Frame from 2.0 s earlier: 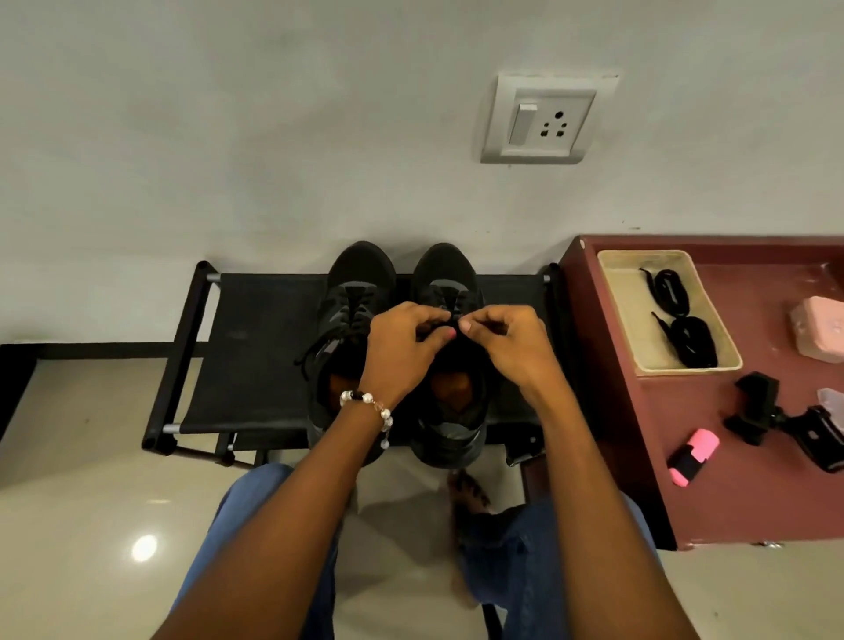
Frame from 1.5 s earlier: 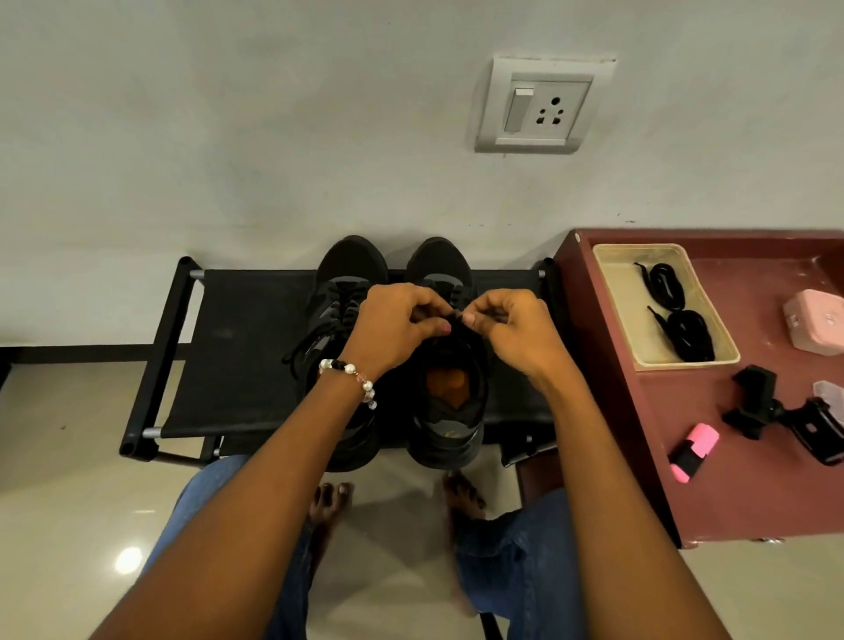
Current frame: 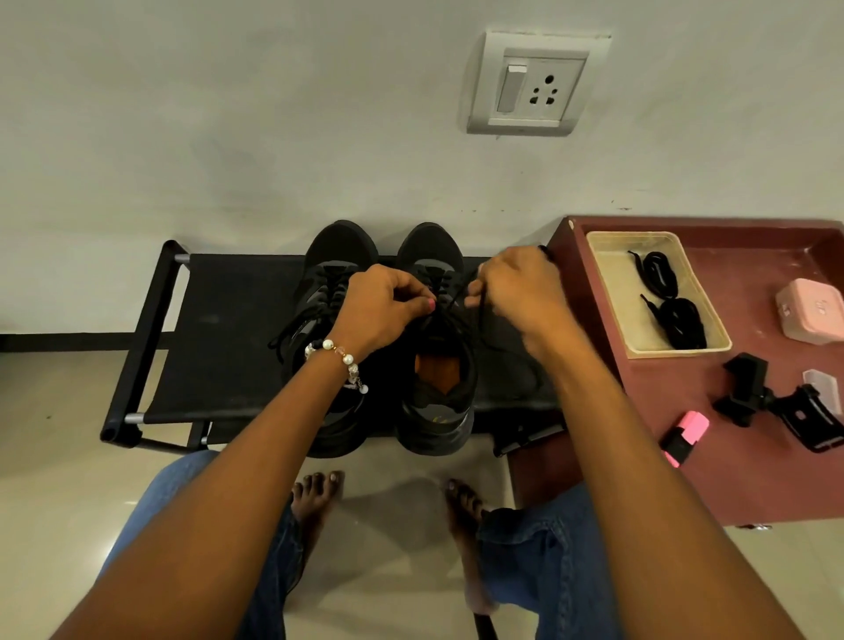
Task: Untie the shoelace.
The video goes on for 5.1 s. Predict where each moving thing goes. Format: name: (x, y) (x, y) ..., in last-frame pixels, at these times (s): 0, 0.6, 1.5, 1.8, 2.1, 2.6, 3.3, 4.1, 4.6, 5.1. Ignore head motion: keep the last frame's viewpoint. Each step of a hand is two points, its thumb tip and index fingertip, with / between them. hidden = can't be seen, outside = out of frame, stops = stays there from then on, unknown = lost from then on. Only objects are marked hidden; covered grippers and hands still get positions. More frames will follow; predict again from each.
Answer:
black shoelace: (450, 302) (450, 297) (435, 298) (438, 300) (438, 294) (441, 299) (439, 288) (446, 301) (445, 306) (446, 296)
left hand: (433, 300)/(434, 296) (439, 293)/(441, 295) (431, 300)/(429, 300) (421, 298)/(408, 317) (438, 305)/(439, 299) (418, 294)/(431, 297) (381, 249)/(374, 203) (435, 292)/(432, 293) (446, 327)/(445, 296) (429, 314)/(437, 295)
right hand: (485, 274)/(482, 295) (469, 298)/(470, 287) (440, 312)/(436, 305) (464, 308)/(463, 320) (437, 307)/(442, 305) (461, 306)/(448, 305) (553, 235)/(555, 209) (438, 352)/(476, 338) (444, 343)/(466, 334) (465, 335)/(469, 336)

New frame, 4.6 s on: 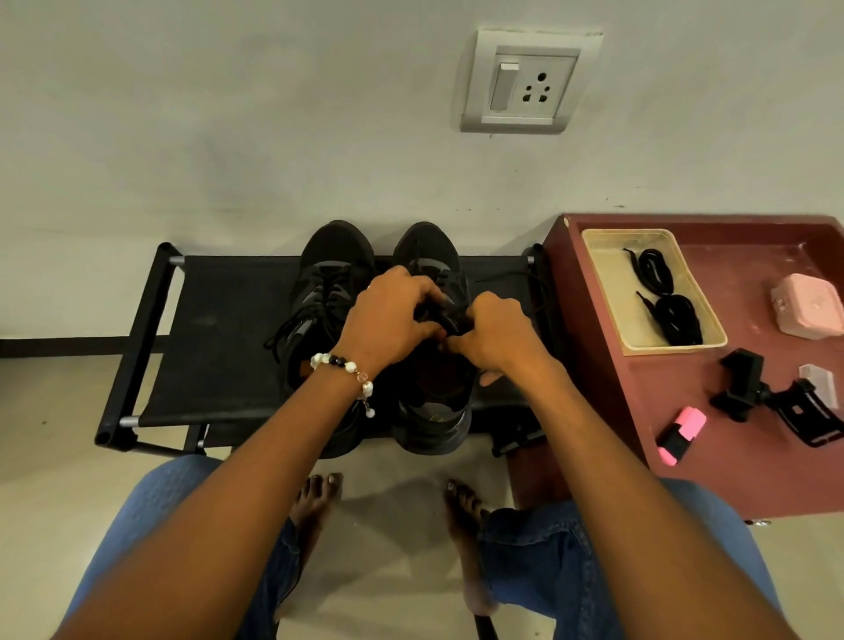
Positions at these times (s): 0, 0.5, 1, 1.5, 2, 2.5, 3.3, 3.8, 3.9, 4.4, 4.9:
black shoelace: (442, 303) (442, 294) (431, 293) (444, 294) (427, 289) (420, 287) (419, 287) (442, 296) (443, 296) (443, 295) (427, 297)
left hand: (443, 324)/(442, 294) (426, 312)/(434, 293) (413, 278)/(409, 276) (448, 304)/(445, 296) (450, 300)/(446, 269) (368, 235)/(381, 246) (362, 231)/(379, 240) (439, 312)/(436, 295) (440, 318)/(429, 303) (438, 311)/(429, 311) (401, 254)/(408, 258)
right hand: (441, 341)/(464, 331) (463, 333)/(466, 334) (446, 340)/(460, 337) (449, 346)/(458, 342) (445, 346)/(452, 344) (441, 359)/(449, 350) (446, 357)/(460, 342) (451, 356)/(455, 348) (451, 357)/(454, 349) (450, 354)/(451, 352) (449, 353)/(457, 347)

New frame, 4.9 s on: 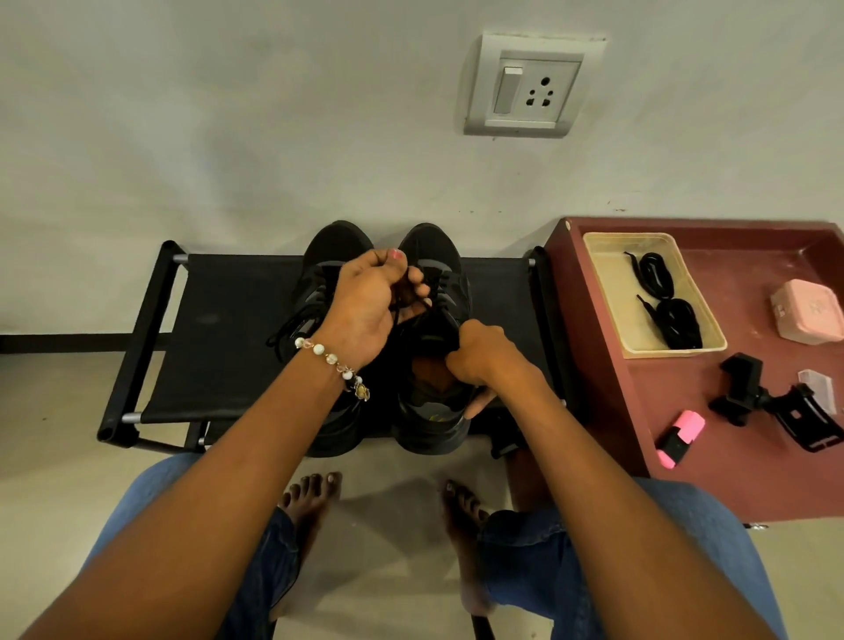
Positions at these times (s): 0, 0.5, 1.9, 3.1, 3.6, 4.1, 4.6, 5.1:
black shoelace: (429, 298) (426, 290) (431, 294) (430, 290) (443, 290) (428, 296) (444, 297) (446, 296)
left hand: (404, 255)/(410, 259) (405, 265)/(399, 249) (424, 336)/(407, 347) (423, 338)/(408, 344) (423, 336)/(404, 341) (423, 337)/(407, 344) (425, 337)/(406, 342) (429, 306)/(415, 290)
right hand: (449, 354)/(457, 348) (437, 340)/(462, 326) (443, 295)/(436, 304) (435, 300)/(438, 274) (480, 243)/(475, 243) (434, 325)/(434, 301) (463, 296)/(460, 308) (448, 336)/(468, 320)

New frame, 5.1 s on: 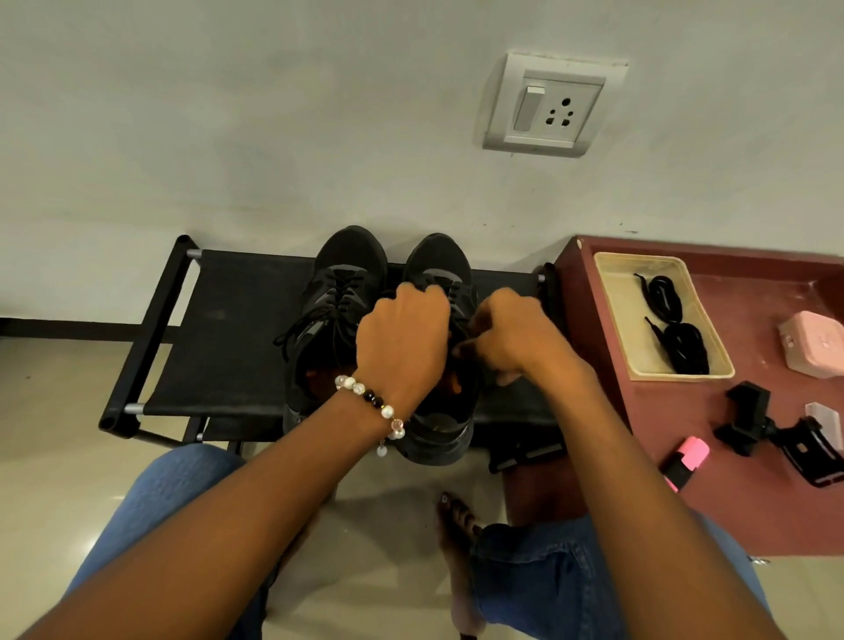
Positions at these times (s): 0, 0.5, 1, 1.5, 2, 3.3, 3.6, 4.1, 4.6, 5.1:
black shoelace: (456, 306) (452, 301) (463, 306) (440, 294) (459, 302) (433, 290) (440, 299) (454, 299) (439, 293) (454, 303)
left hand: (439, 315)/(426, 299) (439, 311)/(450, 293) (448, 303)/(452, 286) (427, 290)/(434, 279) (439, 317)/(434, 313) (395, 238)/(410, 248) (447, 270)/(442, 271) (446, 293)/(441, 309) (436, 255)/(436, 255) (454, 297)/(442, 295)
right hand: (456, 347)/(477, 332) (456, 347)/(466, 345) (463, 342)/(469, 339) (459, 350)/(474, 349) stops

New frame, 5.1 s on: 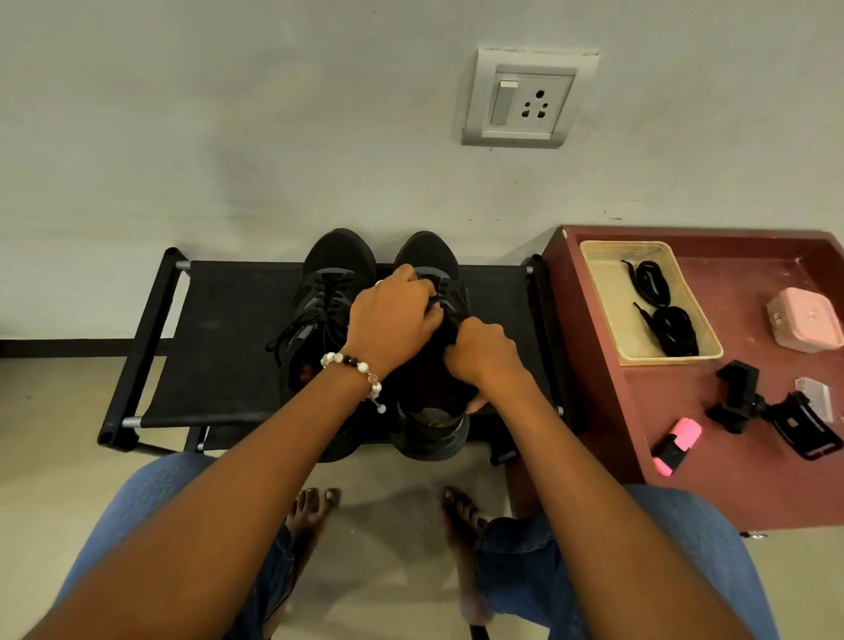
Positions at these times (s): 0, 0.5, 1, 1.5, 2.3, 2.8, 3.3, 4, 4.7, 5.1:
black shoelace: (440, 300) (420, 293) (446, 300) (434, 299) (421, 297) (426, 296) (437, 296) (439, 297) (424, 298) (446, 294)
left hand: (440, 293)/(429, 292) (401, 228)/(401, 236) (432, 296)/(427, 292) (412, 298)/(408, 309) (389, 279)/(383, 264) (422, 334)/(407, 346) (422, 330)/(403, 341) (421, 336)/(405, 340) (416, 335)/(407, 346) (415, 335)/(407, 347)
right hand: (448, 342)/(458, 344) (450, 345)/(458, 346) (447, 344)/(457, 346) (442, 345)/(454, 345) (450, 344)/(464, 336) (442, 309)/(437, 299) (460, 293)/(457, 295) (470, 277)/(454, 282) (438, 306)/(438, 307) (494, 242)/(492, 235)

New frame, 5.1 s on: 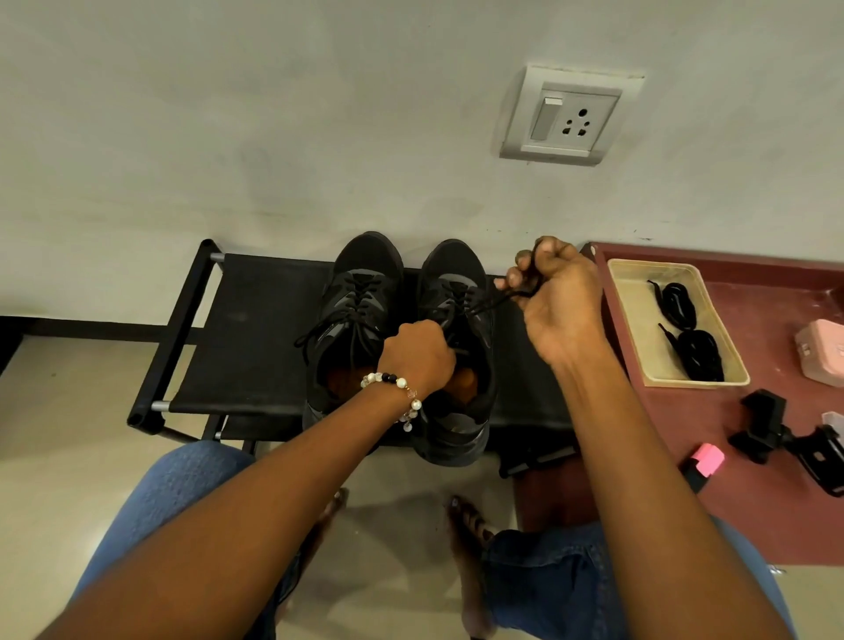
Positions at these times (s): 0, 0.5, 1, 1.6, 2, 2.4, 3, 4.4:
black shoelace: (479, 303) (452, 303) (475, 307) (461, 304) (451, 303) (452, 304) (471, 306) (463, 304)
left hand: (443, 341)/(434, 353) (443, 342)/(434, 354) (445, 342)/(436, 352) (443, 340)/(430, 346) (443, 340)/(431, 348) (443, 337)/(430, 348) (459, 345)/(432, 350) (450, 287)/(446, 295)
right hand: (530, 255)/(530, 249) (466, 313)/(467, 314) (509, 254)/(505, 251) (480, 296)/(474, 309) (461, 311)/(460, 303) (464, 309)/(462, 318) (521, 294)/(533, 294) (475, 347)/(484, 347)

